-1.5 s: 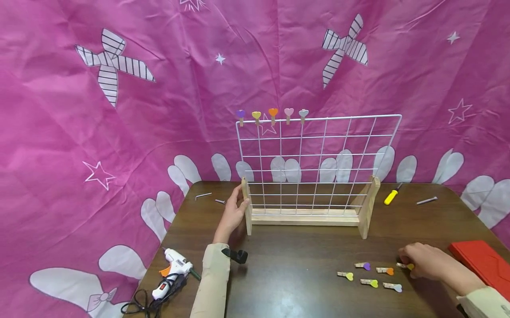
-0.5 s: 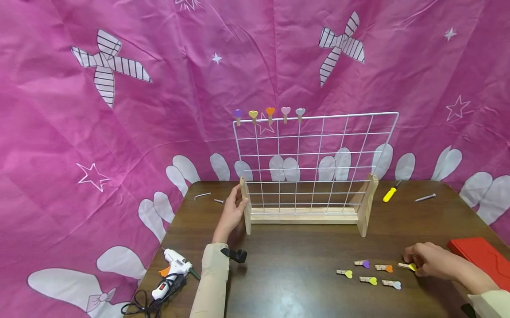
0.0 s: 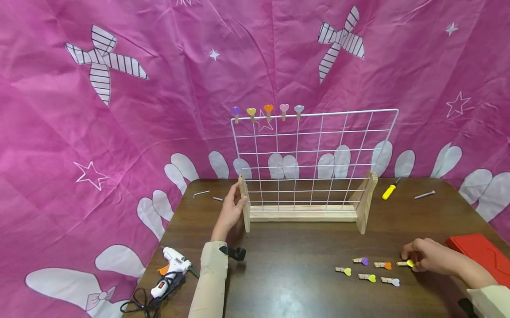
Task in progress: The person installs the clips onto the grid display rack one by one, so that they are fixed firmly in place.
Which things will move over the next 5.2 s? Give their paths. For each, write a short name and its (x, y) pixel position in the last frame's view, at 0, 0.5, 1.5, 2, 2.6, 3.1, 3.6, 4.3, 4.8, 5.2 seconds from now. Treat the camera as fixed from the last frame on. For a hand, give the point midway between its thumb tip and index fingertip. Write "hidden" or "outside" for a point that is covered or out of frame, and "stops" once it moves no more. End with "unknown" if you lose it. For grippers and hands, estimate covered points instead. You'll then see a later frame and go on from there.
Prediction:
wooden clip with yellow-green heart: (406, 263) (403, 264) (391, 236) (377, 197) (345, 128) (319, 107) (313, 110) stops
right hand: (408, 268) (406, 267) (395, 241) (379, 196) (348, 125) (324, 102) (316, 106) (344, 122) (355, 166) (354, 209)

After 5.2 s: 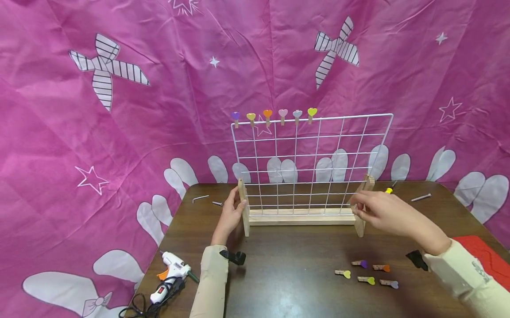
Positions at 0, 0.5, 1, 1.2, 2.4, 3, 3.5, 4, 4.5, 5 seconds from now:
wooden clip with purple heart: (360, 263) (360, 263) (360, 263) (360, 262) (355, 197) (343, 129) (331, 111) (326, 115) stops
right hand: (352, 210) (360, 256) (361, 267) (362, 268) (358, 197) (349, 125) (333, 108) (326, 112) (331, 111) (357, 142)

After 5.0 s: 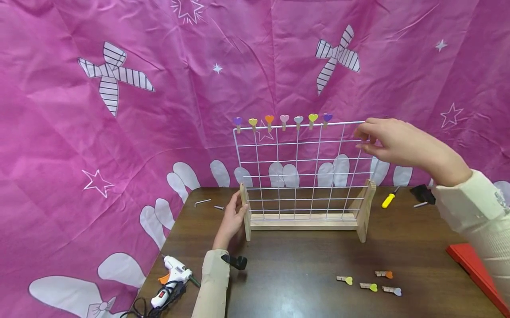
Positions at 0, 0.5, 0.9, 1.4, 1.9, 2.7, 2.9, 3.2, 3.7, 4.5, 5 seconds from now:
wooden clip with orange heart: (385, 274) (385, 274) (385, 274) (385, 274) (384, 273) (382, 267) (381, 260) (377, 242) (372, 190) (346, 113) (341, 116)
right hand: (358, 146) (375, 192) (380, 227) (386, 269) (386, 276) (387, 269) (383, 261) (377, 243) (376, 192) (348, 112) (343, 115)

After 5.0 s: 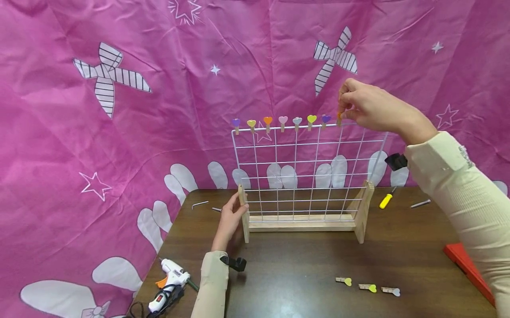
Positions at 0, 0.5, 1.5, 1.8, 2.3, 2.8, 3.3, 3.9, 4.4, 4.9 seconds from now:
wooden clip with pale yellow heart: (344, 280) (344, 280) (344, 280) (344, 280) (344, 280) (345, 278) (344, 280) (344, 270) (347, 238) (356, 171)
right hand: (342, 116) (343, 122) (362, 204) (356, 232) (345, 270) (349, 285) (347, 283) (348, 274) (345, 239) (357, 170)

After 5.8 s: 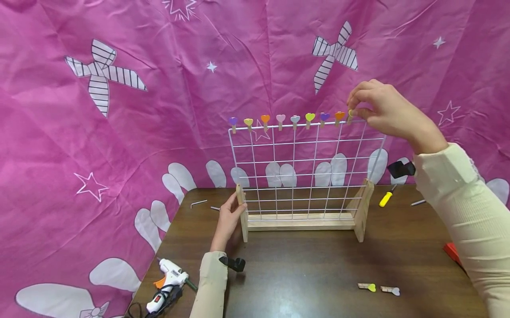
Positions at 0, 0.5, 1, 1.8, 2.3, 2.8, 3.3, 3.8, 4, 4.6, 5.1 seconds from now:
wooden clip with white heart: (390, 290) (390, 290) (390, 290) (390, 290) (390, 290) (390, 290) (391, 290) (389, 286) (387, 273) (382, 214) (376, 152)
right hand: (354, 110) (350, 112) (361, 123) (378, 210) (379, 254) (390, 291) (394, 294) (393, 291) (392, 277) (381, 213) (380, 150)

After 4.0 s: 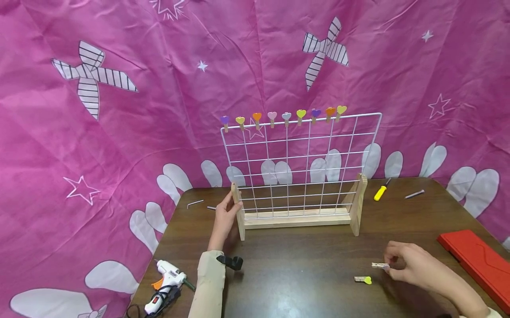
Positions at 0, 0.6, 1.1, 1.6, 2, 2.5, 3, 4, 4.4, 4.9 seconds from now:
wooden clip with white heart: (381, 266) (374, 208) (367, 147) (359, 110) (351, 112) stops
right hand: (386, 270) (373, 207) (371, 145) (363, 107) (356, 109) (355, 107) (377, 136) (367, 240) (363, 275) (365, 282)

